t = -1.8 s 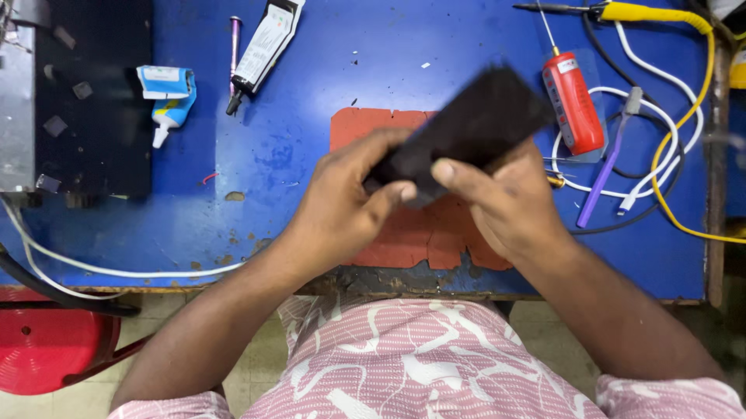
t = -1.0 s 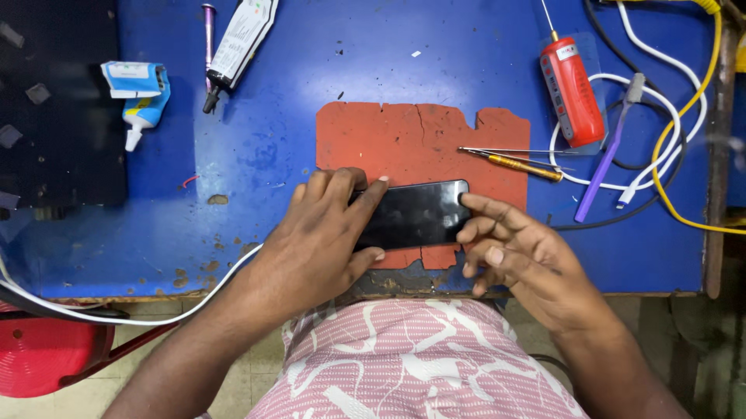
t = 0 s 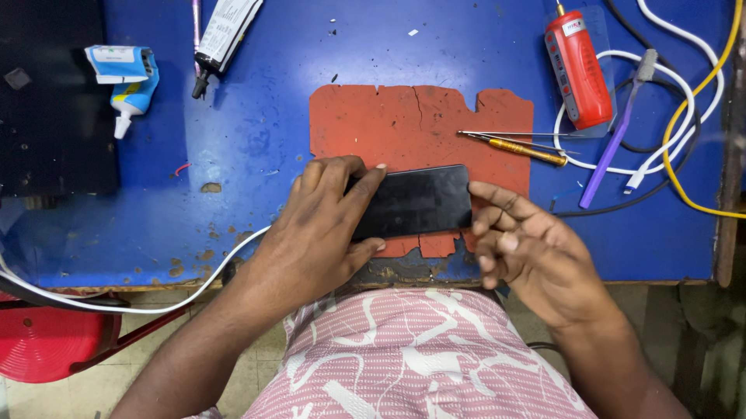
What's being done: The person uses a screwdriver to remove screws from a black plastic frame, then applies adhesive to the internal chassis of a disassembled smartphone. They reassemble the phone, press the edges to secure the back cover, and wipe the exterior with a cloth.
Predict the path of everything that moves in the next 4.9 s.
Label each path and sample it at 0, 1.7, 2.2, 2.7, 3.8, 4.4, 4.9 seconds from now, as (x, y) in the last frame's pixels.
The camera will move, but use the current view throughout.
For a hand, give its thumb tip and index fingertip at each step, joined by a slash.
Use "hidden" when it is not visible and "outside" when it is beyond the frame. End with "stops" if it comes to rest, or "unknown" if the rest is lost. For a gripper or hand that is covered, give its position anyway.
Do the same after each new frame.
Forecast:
black smartphone body: (408, 203) (384, 208) stops
phone display panel: (413, 201) (381, 164) stops
black and white adhesive tube: (227, 29) hidden (270, 179) (406, 277) (415, 279) (428, 282) (455, 242)
right hand: (502, 236)/(473, 190) (492, 219)/(499, 215) (495, 241)/(487, 219) (440, 267)/(429, 249) (470, 252)/(461, 209) (457, 277)/(448, 250) (454, 248)/(468, 224)

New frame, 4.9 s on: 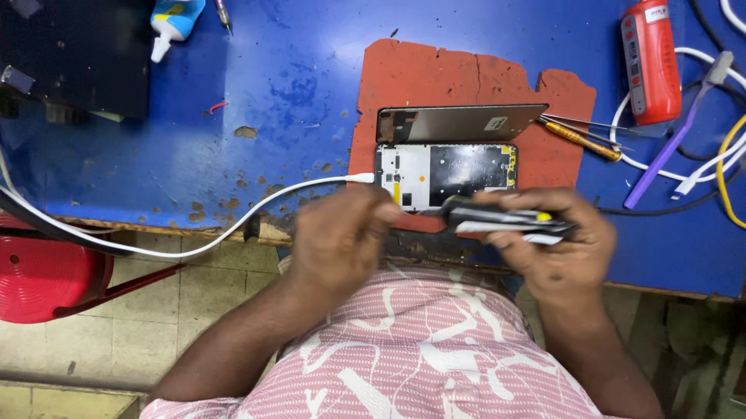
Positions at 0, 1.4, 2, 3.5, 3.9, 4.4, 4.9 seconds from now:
black and white adhesive tube: (507, 221) (450, 192) (447, 197) (446, 215) (444, 221) (445, 230) (444, 235)
white charging cable: (186, 254) (202, 261) stops
left hand: (393, 208)/(382, 213) (375, 205)/(376, 185) (376, 205)/(377, 185) (371, 201)/(373, 182) stops
right hand: (495, 229)/(513, 207) (450, 201)/(463, 176) (449, 207)/(460, 184) (451, 226)/(457, 202) (448, 232)/(456, 209) (447, 240)/(455, 218) (445, 244)/(453, 224)

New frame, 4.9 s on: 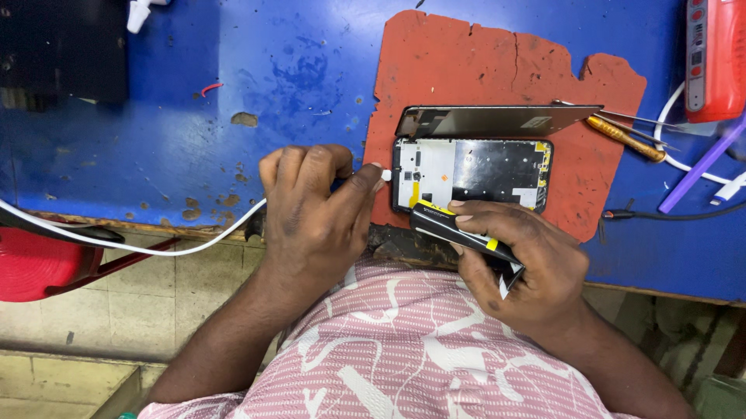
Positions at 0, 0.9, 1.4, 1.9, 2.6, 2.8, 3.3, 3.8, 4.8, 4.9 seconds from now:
black and white adhesive tube: (460, 232) (464, 211) (479, 205) (501, 204) (545, 210) (557, 211) (567, 212) (575, 204) (681, 167) (635, 180)
left hand: (372, 186)/(375, 165) (369, 182)/(372, 163) (365, 183)/(368, 164) (363, 180)/(365, 163) (359, 181)/(360, 165) (358, 183)/(359, 166) (356, 182)/(357, 166) (357, 182)/(358, 165) (368, 174)/(362, 142) (377, 159)/(367, 111)
right hand: (460, 239)/(473, 221) (478, 232)/(471, 194) (495, 231)/(479, 188) (516, 228)/(510, 187) (563, 238)/(551, 194) (575, 240)/(564, 195) (587, 240)/(573, 194) (588, 228)/(564, 179) (656, 173)/(691, 144) (609, 188)/(650, 168)

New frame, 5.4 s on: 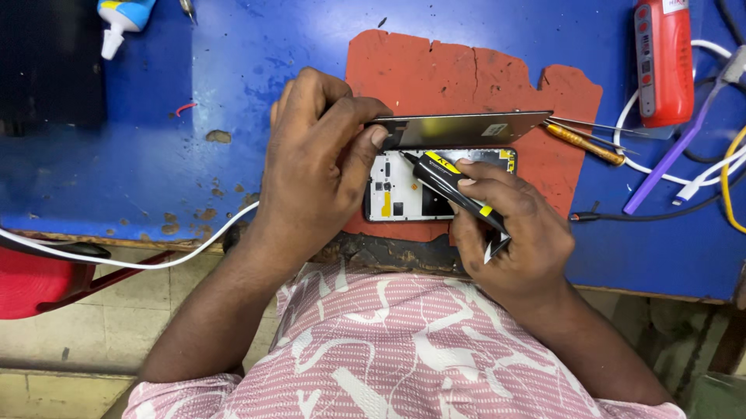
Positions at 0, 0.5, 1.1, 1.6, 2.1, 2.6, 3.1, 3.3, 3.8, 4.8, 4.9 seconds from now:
black and white adhesive tube: (457, 189) (456, 187) (481, 182) (504, 184) (525, 183) (548, 187) (561, 191) (562, 195) (561, 208) (607, 207) (610, 207)
left hand: (383, 131)/(380, 115) (385, 131)/(381, 115) (378, 127)/(377, 117) (378, 126)/(376, 117) (379, 125)/(375, 118) (378, 126)/(376, 118) (378, 128)/(378, 116) (378, 129)/(377, 120) (376, 128)/(375, 118) (381, 145)/(390, 99) (391, 172)/(414, 129)
right hand: (461, 203)/(473, 183) (462, 200)/(473, 181) (484, 200)/(497, 177) (512, 197)/(525, 179) (530, 199)/(546, 182) (552, 198)/(570, 182) (567, 204)/(580, 186) (568, 207)/(583, 190) (565, 217)/(582, 202) (594, 210)/(635, 201) (597, 208)/(639, 202)

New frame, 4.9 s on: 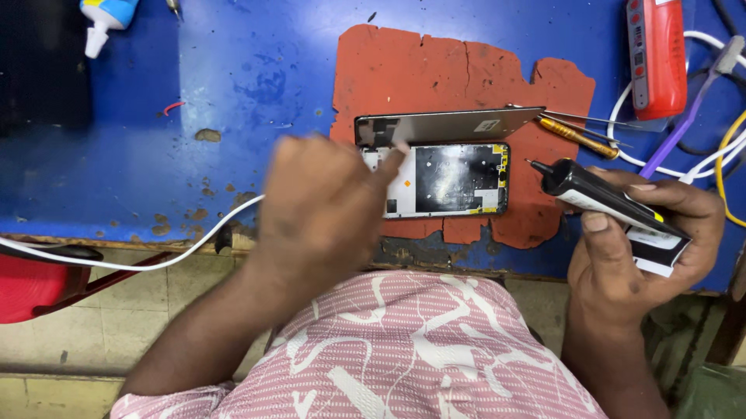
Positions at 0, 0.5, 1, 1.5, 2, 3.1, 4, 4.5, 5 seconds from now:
black smartphone body: (434, 180) (440, 180) (438, 177) (433, 174) (430, 178) (436, 153) (464, 148) (460, 146) (457, 146)
black and white adhesive tube: (610, 206) (609, 206) (628, 195) (633, 194) (641, 195) (649, 191) (635, 197) stops
left hand: (384, 174)/(404, 131) (401, 203)/(424, 158) (401, 203)/(408, 169) (388, 221)/(412, 178) (382, 212)/(404, 181) (473, 245)/(481, 200) (484, 220)/(489, 176) (483, 226)/(490, 186) (482, 230)/(492, 186)
right hand: (595, 207)/(640, 200) (595, 208)/(638, 202) (617, 201)/(666, 197) (629, 206)/(669, 199) (634, 205)/(680, 195) (643, 206)/(695, 192) (630, 206)/(664, 203) stops

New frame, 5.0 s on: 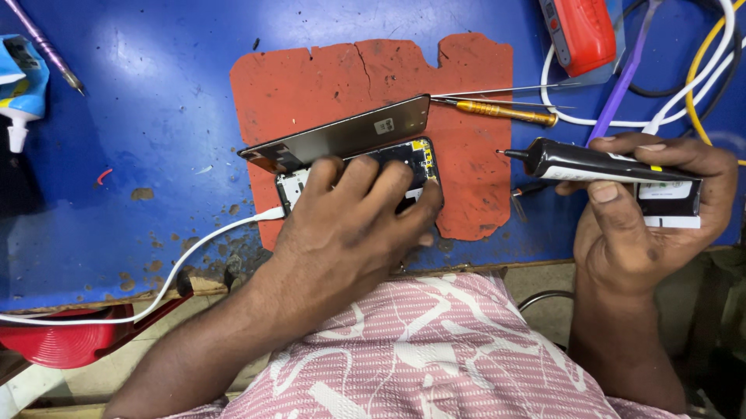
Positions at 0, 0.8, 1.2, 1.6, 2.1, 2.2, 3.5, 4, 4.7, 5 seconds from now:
black smartphone body: (390, 154) (382, 157) (387, 159) (419, 153) (420, 159) (424, 155) (368, 190) stops
phone display panel: (338, 135) (338, 135) (338, 135) (338, 135) (338, 135) (338, 135) (367, 150) (378, 154) (383, 156) (384, 157)
black and white adhesive tube: (610, 168) (607, 169) (610, 167) (608, 168) (608, 169) (610, 168) (572, 183) (558, 188) (556, 181) (557, 180)
left hand: (429, 238)/(431, 190) (436, 245)/(428, 190) (408, 228)/(413, 197) (400, 201)/(424, 168) (402, 213)/(433, 183) (400, 203)/(429, 169) (310, 168)/(282, 156) (312, 172)/(295, 163) (312, 178)/(298, 167) (315, 179)/(299, 168)
right hand: (601, 180)/(647, 167) (599, 181)/(641, 165) (602, 182)/(646, 166) (601, 184)/(644, 168) (601, 184)/(647, 165) (603, 183)/(649, 164) (574, 190)/(626, 178) (563, 200)/(627, 171) (560, 186)/(625, 165) (560, 186)/(623, 165)

